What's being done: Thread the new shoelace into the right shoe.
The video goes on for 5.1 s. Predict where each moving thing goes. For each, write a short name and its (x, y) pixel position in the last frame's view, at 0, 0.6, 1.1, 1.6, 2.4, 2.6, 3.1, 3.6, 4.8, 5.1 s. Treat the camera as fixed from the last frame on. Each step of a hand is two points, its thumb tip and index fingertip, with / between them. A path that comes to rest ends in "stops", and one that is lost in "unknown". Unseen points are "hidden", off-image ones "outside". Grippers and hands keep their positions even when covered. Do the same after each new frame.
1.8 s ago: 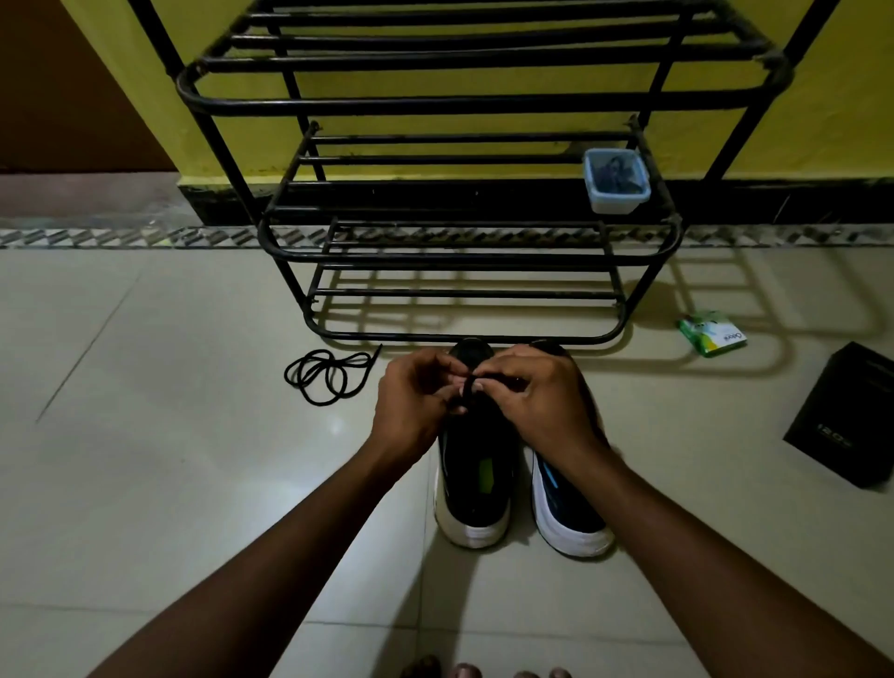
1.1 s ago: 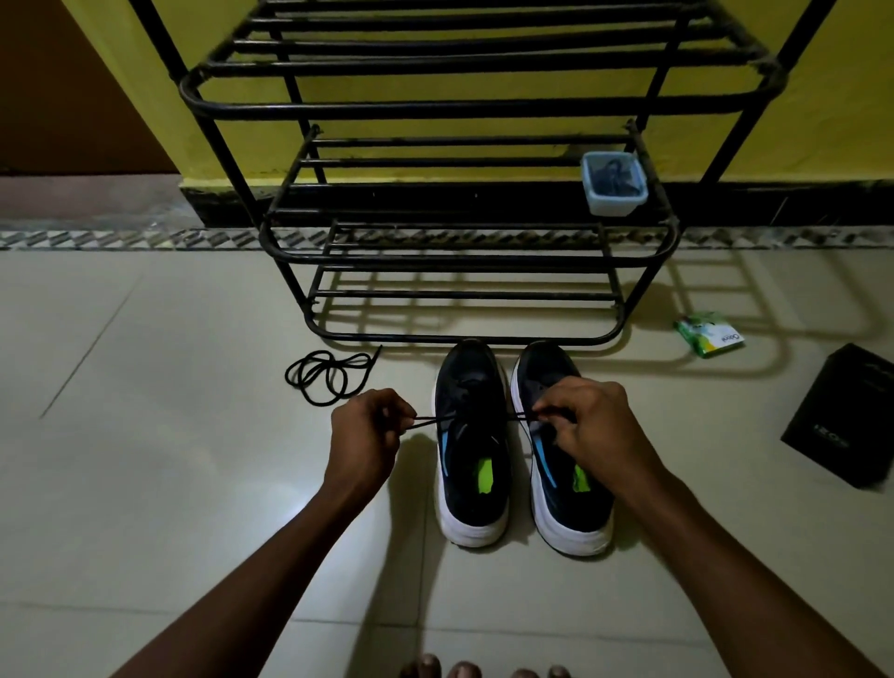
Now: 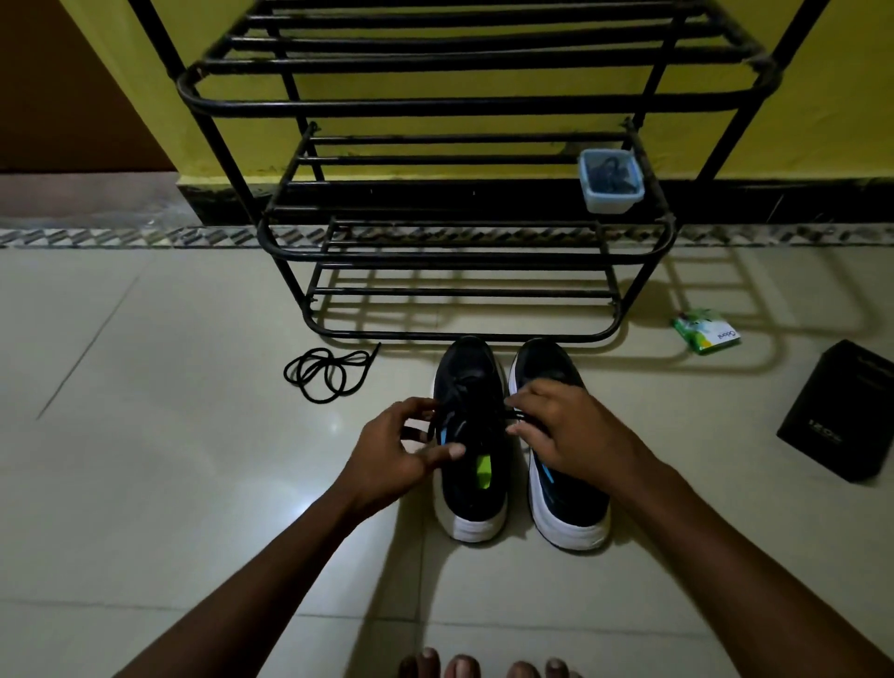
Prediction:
black shoelace: (328, 373) (328, 373) (324, 382) (357, 398) (339, 422) (339, 462) (326, 464) (347, 477) (524, 527) (529, 551)
black shoelace: (469, 411) (445, 401) stops
left hand: (460, 444)/(442, 405) (351, 403)/(363, 392) (369, 374)/(373, 363) (294, 369)/(299, 356) (317, 426)/(319, 443) (328, 440)/(329, 426) (325, 463)/(320, 443) (318, 474)/(337, 469) (500, 517)/(489, 508) (560, 462)/(545, 428)
right hand: (512, 428)/(507, 404) (442, 402)/(453, 387) (410, 398)/(410, 371) (384, 382)/(386, 389) (388, 352)/(384, 350) (378, 365)/(373, 362) (386, 357)/(382, 357) (405, 377)/(398, 376) (552, 400)/(528, 395) (573, 404)/(563, 400)

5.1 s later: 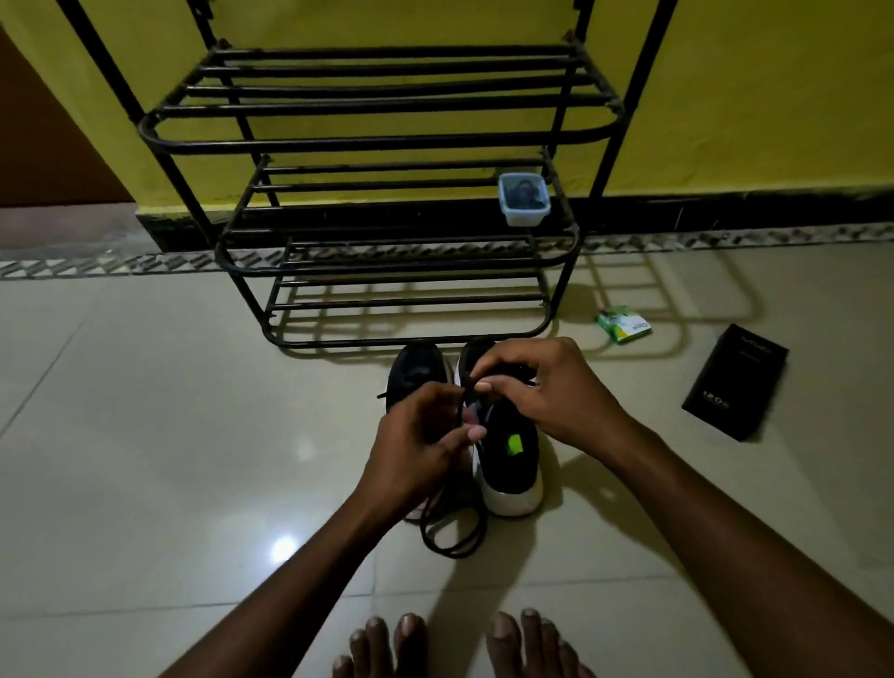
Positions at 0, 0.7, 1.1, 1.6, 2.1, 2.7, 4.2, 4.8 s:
black shoelace: (455, 503) (464, 485) (464, 491) (461, 493) (457, 499) (456, 503) stops
left hand: (479, 429)/(468, 403) (481, 377)/(478, 383) (481, 354)/(486, 360) (483, 358)/(481, 351) (480, 366)/(476, 369) (486, 369)/(490, 372) (480, 369)/(486, 359) (489, 373)/(487, 365)
right hand: (484, 378)/(475, 375) (517, 356)/(508, 347) (530, 350)/(523, 342) (503, 395)/(507, 386) (508, 373)/(506, 372) (512, 376)/(506, 379) (504, 368)/(507, 371) (528, 380)/(533, 381)

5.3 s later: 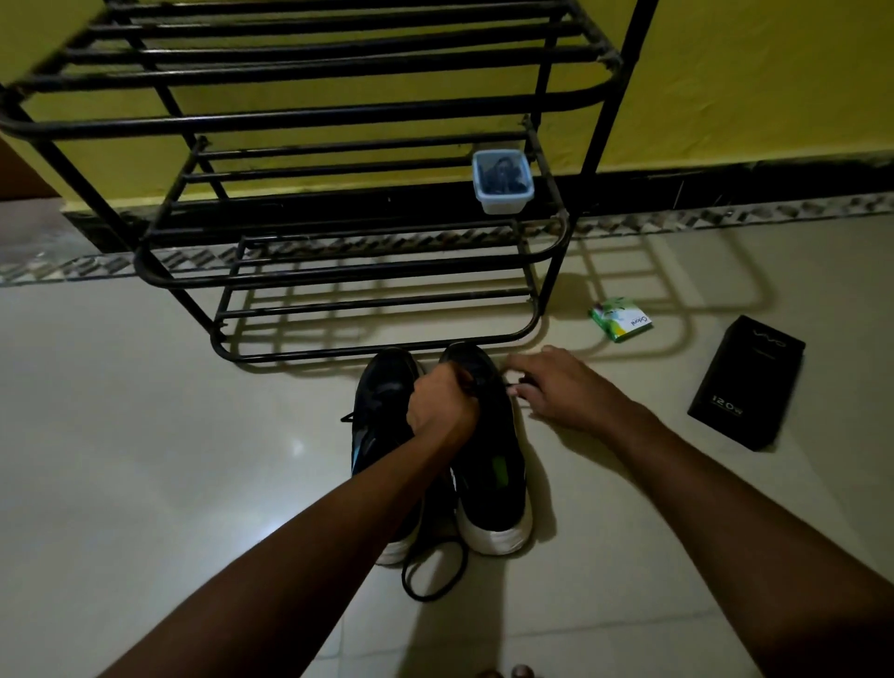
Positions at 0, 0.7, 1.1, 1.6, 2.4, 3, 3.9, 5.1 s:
black shoelace: (439, 551) (556, 439) (532, 394) (528, 398) (548, 443) (544, 447) (536, 403) (529, 397)
left hand: (466, 393)/(463, 385) (481, 372)/(478, 362) (429, 327)/(429, 335) (348, 358)/(355, 359) (457, 364)/(452, 353) (466, 408)/(451, 418) (451, 406)/(451, 413) (458, 396)/(454, 413)
right hand: (515, 387)/(512, 382) (527, 378)/(509, 355) (496, 319)/(493, 330) (552, 336)/(549, 334) (481, 339)/(482, 350) (487, 388)/(493, 389) (477, 387)/(465, 391) (463, 394)/(460, 389)

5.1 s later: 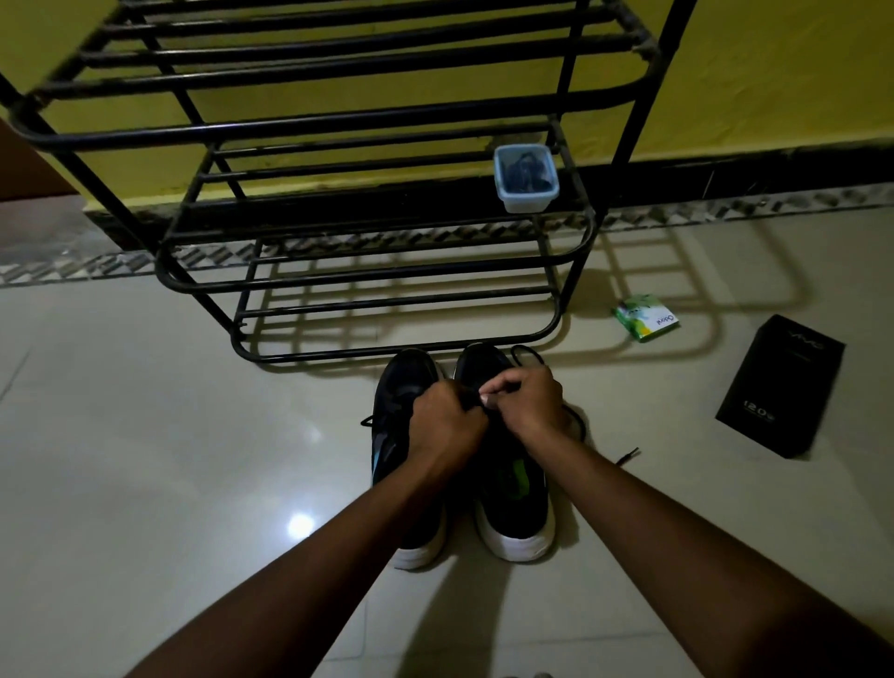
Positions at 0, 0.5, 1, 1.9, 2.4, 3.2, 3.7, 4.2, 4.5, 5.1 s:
black shoelace: (552, 403) (519, 380) (496, 386) (496, 389) (521, 387) (512, 324) (512, 261) (506, 241) (500, 238) (498, 233)
left hand: (478, 401)/(474, 418) (458, 372)/(448, 373) (449, 364)/(446, 374) (459, 346)/(458, 359) (438, 306)/(441, 305) (473, 210)/(463, 245) (449, 88)/(467, 105) outside outside outside
right hand: (483, 397)/(480, 393) (491, 410)/(490, 390) (506, 427)/(517, 403) (535, 393)/(532, 378) (542, 359)/(539, 370) (564, 222)/(558, 244) (588, 100)/(562, 136) (563, 52)/(538, 66) (557, 57)/(545, 50) (548, 73)/(551, 58)

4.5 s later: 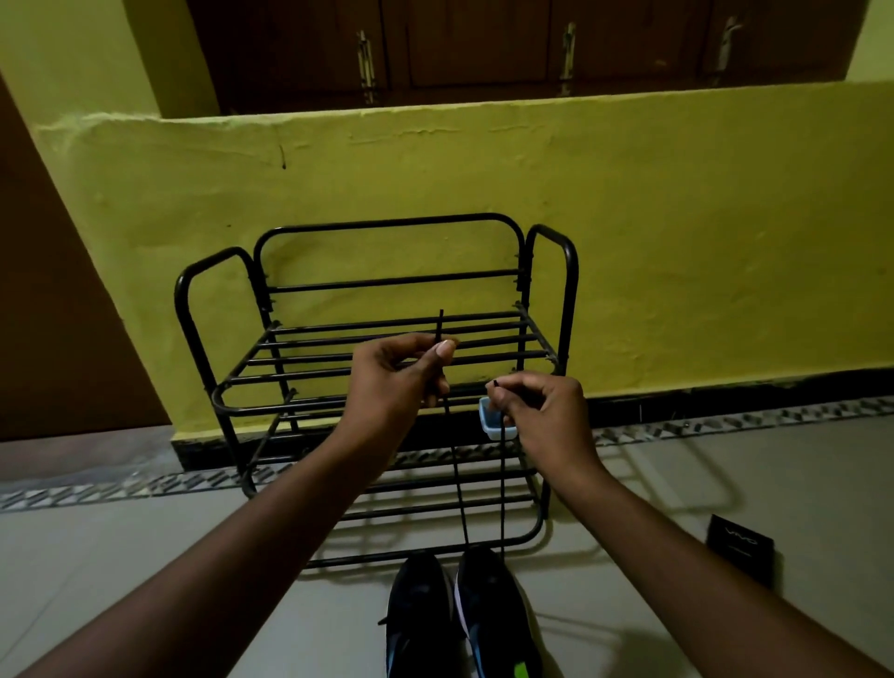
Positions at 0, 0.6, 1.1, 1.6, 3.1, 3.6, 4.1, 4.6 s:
black shoelace: (478, 461) (476, 459) (478, 487) (504, 564) (508, 569) (482, 465) (483, 455) (484, 455)
left hand: (444, 344)/(451, 343) (436, 330)/(442, 330) (441, 364)/(446, 358) (451, 531)/(472, 522) (463, 523)/(469, 512) (453, 389)/(453, 388) (459, 361)/(459, 366) (466, 364)/(466, 367)
right hand: (496, 387)/(491, 383) (494, 391)/(494, 386) (495, 407)/(492, 407) (510, 499)/(503, 499) (511, 517)/(504, 497) (497, 382)/(499, 378) (493, 363)/(510, 352) (493, 364)/(511, 350)

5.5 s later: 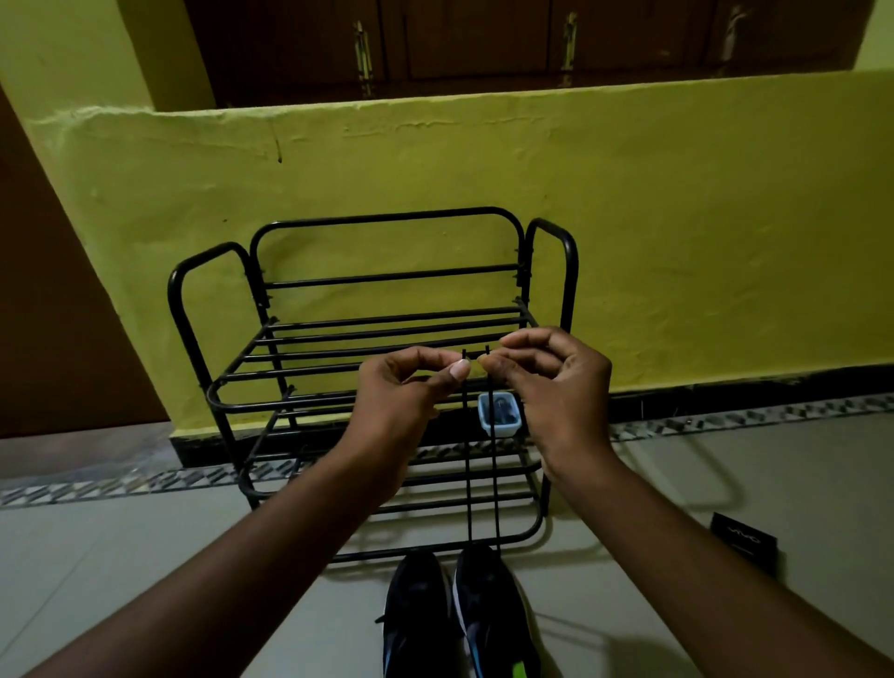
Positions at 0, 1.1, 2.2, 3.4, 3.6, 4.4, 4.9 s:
black shoelace: (481, 454) (503, 561) (479, 580) (491, 577) (478, 592) (472, 596) (476, 608)
left hand: (465, 363)/(462, 366) (446, 542)/(452, 547) (472, 596)/(468, 592) (449, 543)/(449, 546) (457, 582)/(455, 573) (468, 597)/(442, 618) (466, 609)/(457, 583)
right hand: (487, 360)/(505, 345) (505, 516)/(498, 512) (491, 590)/(488, 566) (512, 628)/(511, 606) (513, 632)/(510, 608) stops

